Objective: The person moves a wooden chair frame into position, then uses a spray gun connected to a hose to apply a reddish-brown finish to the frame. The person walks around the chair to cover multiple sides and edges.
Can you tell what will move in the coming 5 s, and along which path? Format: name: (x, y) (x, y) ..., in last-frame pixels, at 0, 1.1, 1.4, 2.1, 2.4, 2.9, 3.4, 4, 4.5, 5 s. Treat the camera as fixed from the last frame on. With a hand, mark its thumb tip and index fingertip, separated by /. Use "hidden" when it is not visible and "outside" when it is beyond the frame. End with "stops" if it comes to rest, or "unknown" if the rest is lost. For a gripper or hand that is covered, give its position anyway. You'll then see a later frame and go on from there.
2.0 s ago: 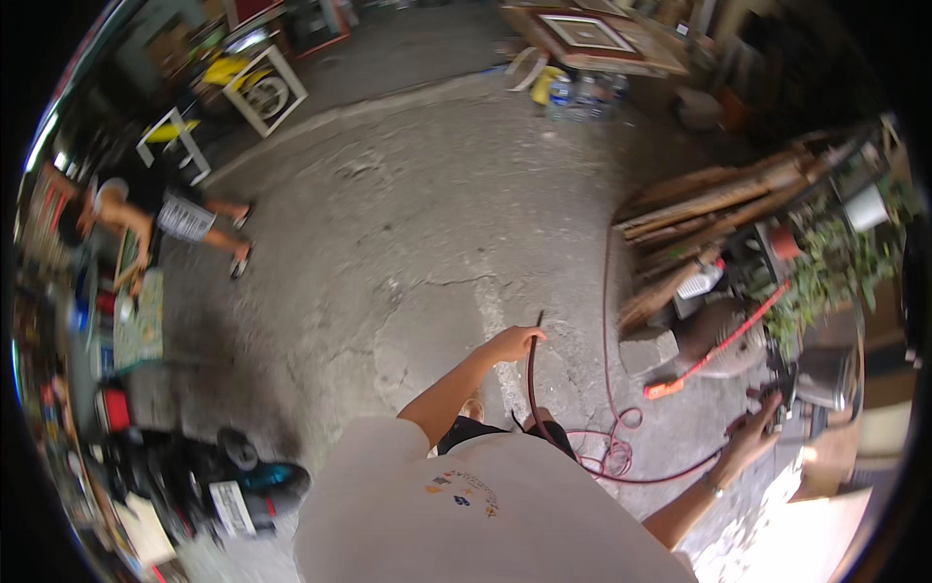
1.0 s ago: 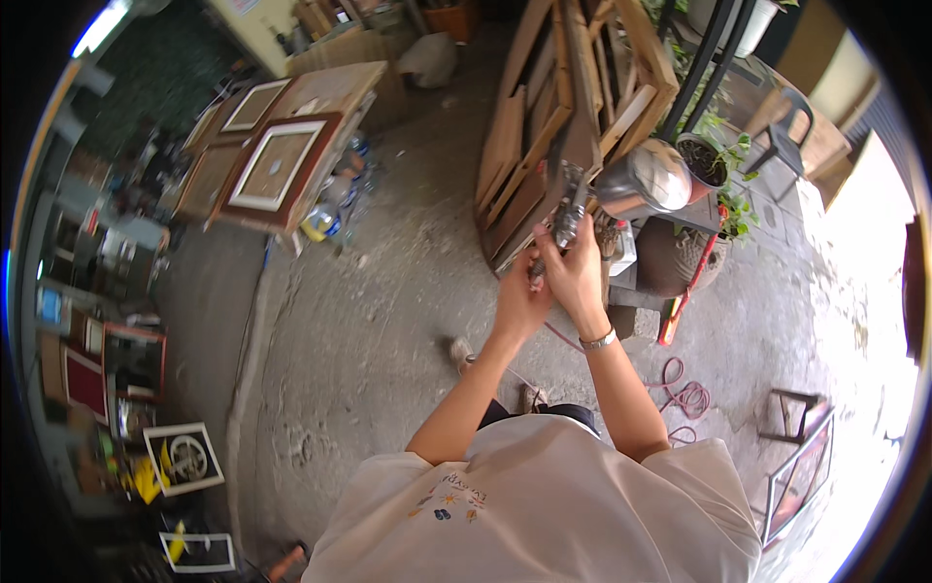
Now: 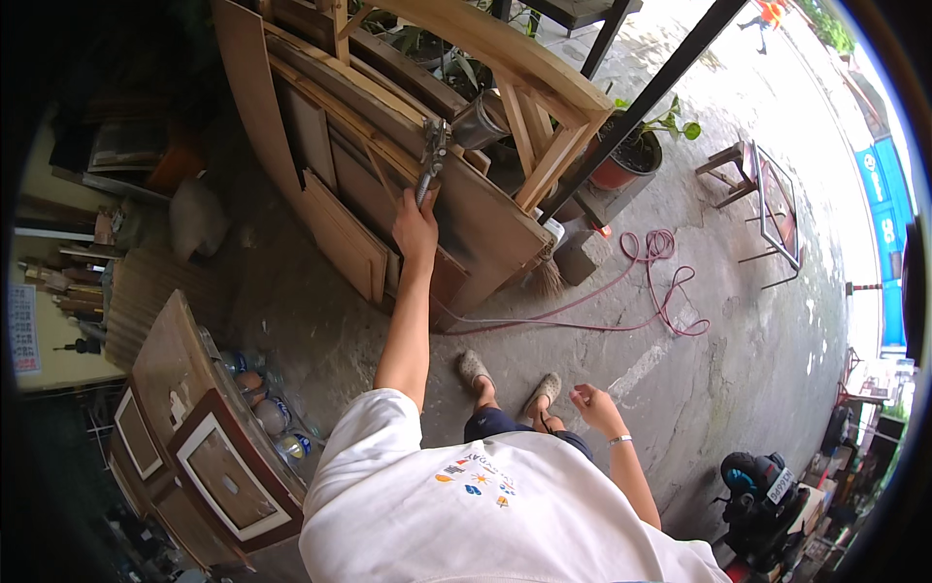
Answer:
metal spray gun with cup: (449, 138) (508, 140) hidden hidden hidden hidden hidden hidden hidden hidden
left hand: (427, 193)/(417, 193) (504, 394)/(497, 393) (558, 363)/(550, 370) (690, 357)/(682, 359) (759, 342)/(752, 343) (724, 323)/(717, 329) (743, 275)/(735, 280) (750, 201)/(740, 209) (753, 191)/(744, 201) (754, 187)/(750, 198)
right hand: (572, 396)/(576, 390) (735, 411)/(736, 404) (735, 439)/(734, 432) (762, 451)/(755, 452) (787, 427)/(781, 429) (822, 351)/(818, 352) (826, 277)/(822, 279) (810, 218)/(802, 223) (797, 211)/(790, 214) (801, 209)/(795, 212)

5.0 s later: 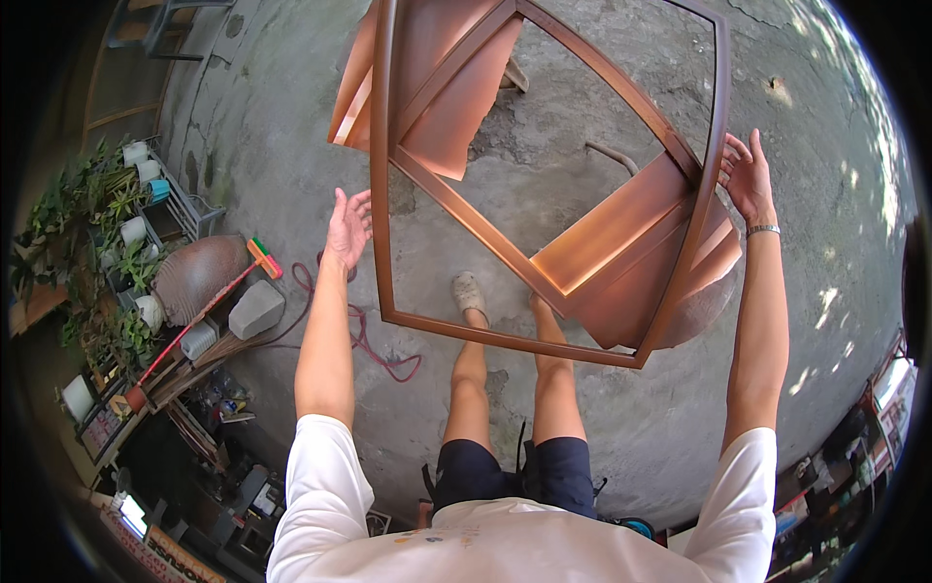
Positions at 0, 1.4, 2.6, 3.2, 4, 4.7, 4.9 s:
large dark brown wooden frame: (550, 163) (738, 547) (731, 566) (716, 572) (693, 577) (690, 578) (685, 582)
left hand: (337, 187)/(376, 192) (832, 419)/(803, 415) (791, 530)/(781, 521) (756, 550)/(749, 542) (711, 568)/(707, 559) (702, 564)/(700, 556) (696, 569)/(693, 562)
right hand: (755, 130)/(723, 136) (727, 581)/(730, 558) outside/(687, 575) outside/(666, 579) outside/(645, 576) stops

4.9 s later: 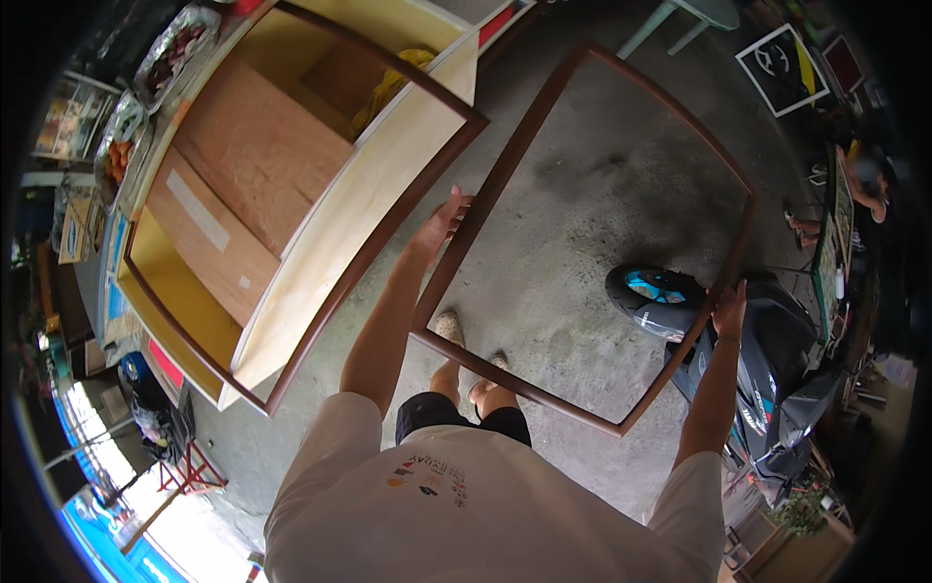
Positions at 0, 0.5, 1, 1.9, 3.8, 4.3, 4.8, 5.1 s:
large dark brown wooden frame: (590, 238) (707, 114) (716, 1) outside outside stops
left hand: (456, 186)/(476, 203) (567, 20)/(580, 57) outside outside (660, 190)/(663, 187) (655, 155)/(653, 161) (643, 161)/(644, 159) (631, 183)/(636, 180)
right hand: (745, 279)/(717, 280) (818, 194)/(788, 191) (806, 62)/(784, 65) outside unknown

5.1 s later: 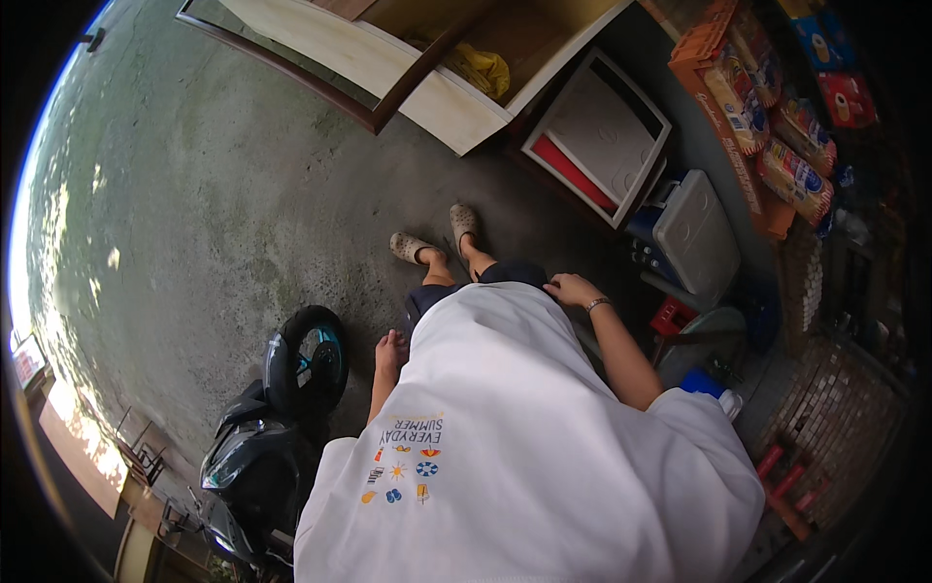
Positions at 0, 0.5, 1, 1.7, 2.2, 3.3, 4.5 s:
left hand: (393, 326)/(401, 333) (339, 245)/(343, 251) (379, 241)/(374, 247) (442, 262)/(431, 261) (448, 288)/(440, 289) (483, 257)/(471, 244) (554, 467)/(552, 458)
right hand: (546, 288)/(553, 286) (519, 285)/(518, 293) (570, 302)/(559, 306) (452, 320)/(471, 327) (460, 314)/(463, 325) (403, 375)/(400, 370) (474, 467)/(472, 462)

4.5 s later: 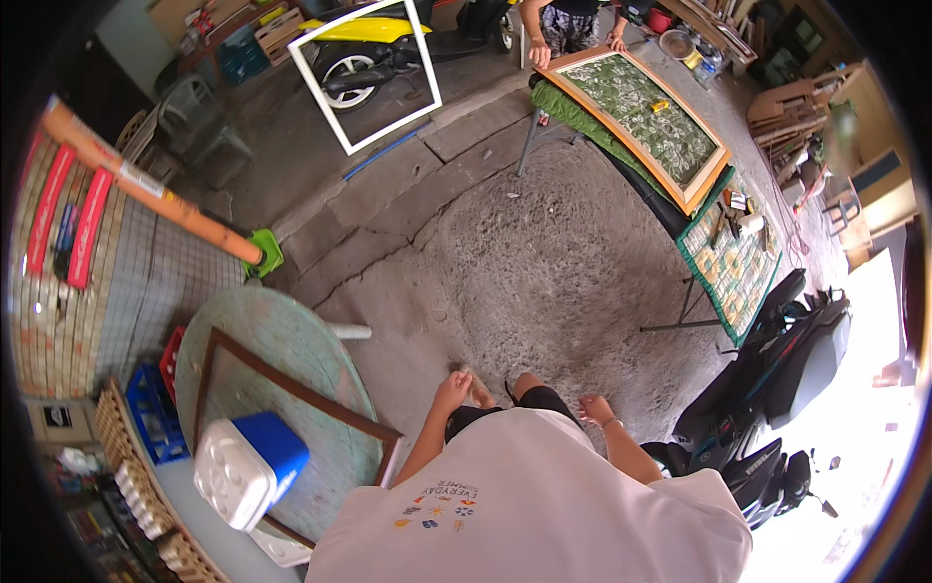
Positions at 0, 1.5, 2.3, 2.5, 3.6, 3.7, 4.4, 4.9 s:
left hand: (472, 376)/(467, 377) (302, 240)/(311, 247) (238, 186)/(241, 194) (235, 172)/(238, 179) (218, 89)/(218, 92) (217, 77)/(217, 80) (227, 43)/(224, 37) unknown
right hand: (576, 398)/(575, 403) (404, 171)/(411, 175) (279, 119)/(286, 122) (267, 104)/(273, 108) (282, 66)/(284, 69) (281, 53)/(283, 56) (263, 61)/(264, 66) (271, 71)/(272, 75)

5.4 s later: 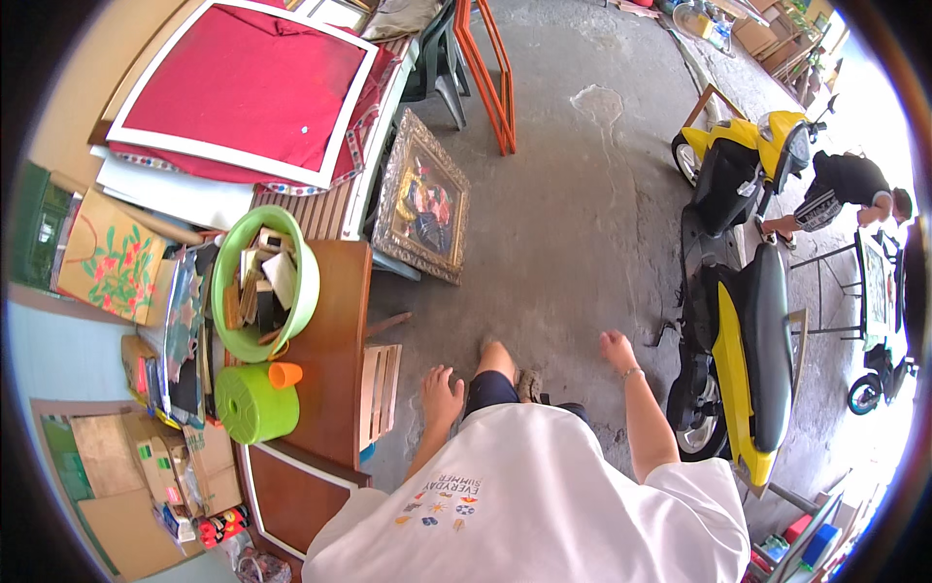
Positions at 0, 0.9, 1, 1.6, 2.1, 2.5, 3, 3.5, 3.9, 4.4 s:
large orange wooden frame: (488, 66) (488, 66) (452, 41) (457, 42) (490, 37) outside outside outside (788, 9) (825, 52)
left hand: (454, 389)/(441, 375) (445, 37)/(427, 27) (450, 41)/(428, 29) (456, 23)/(438, 18) outside/(495, 3) outside outside outside outside outside
right hand: (593, 334)/(596, 337) (603, 234)/(603, 242) (606, 215)/(607, 223) (613, 88)/(614, 94) (602, 69)/(601, 76) (595, 40)/(596, 48) (644, 2)/(637, 16) (723, 0)/(718, 2) (780, 35)/(777, 36) (817, 64)/(815, 65)

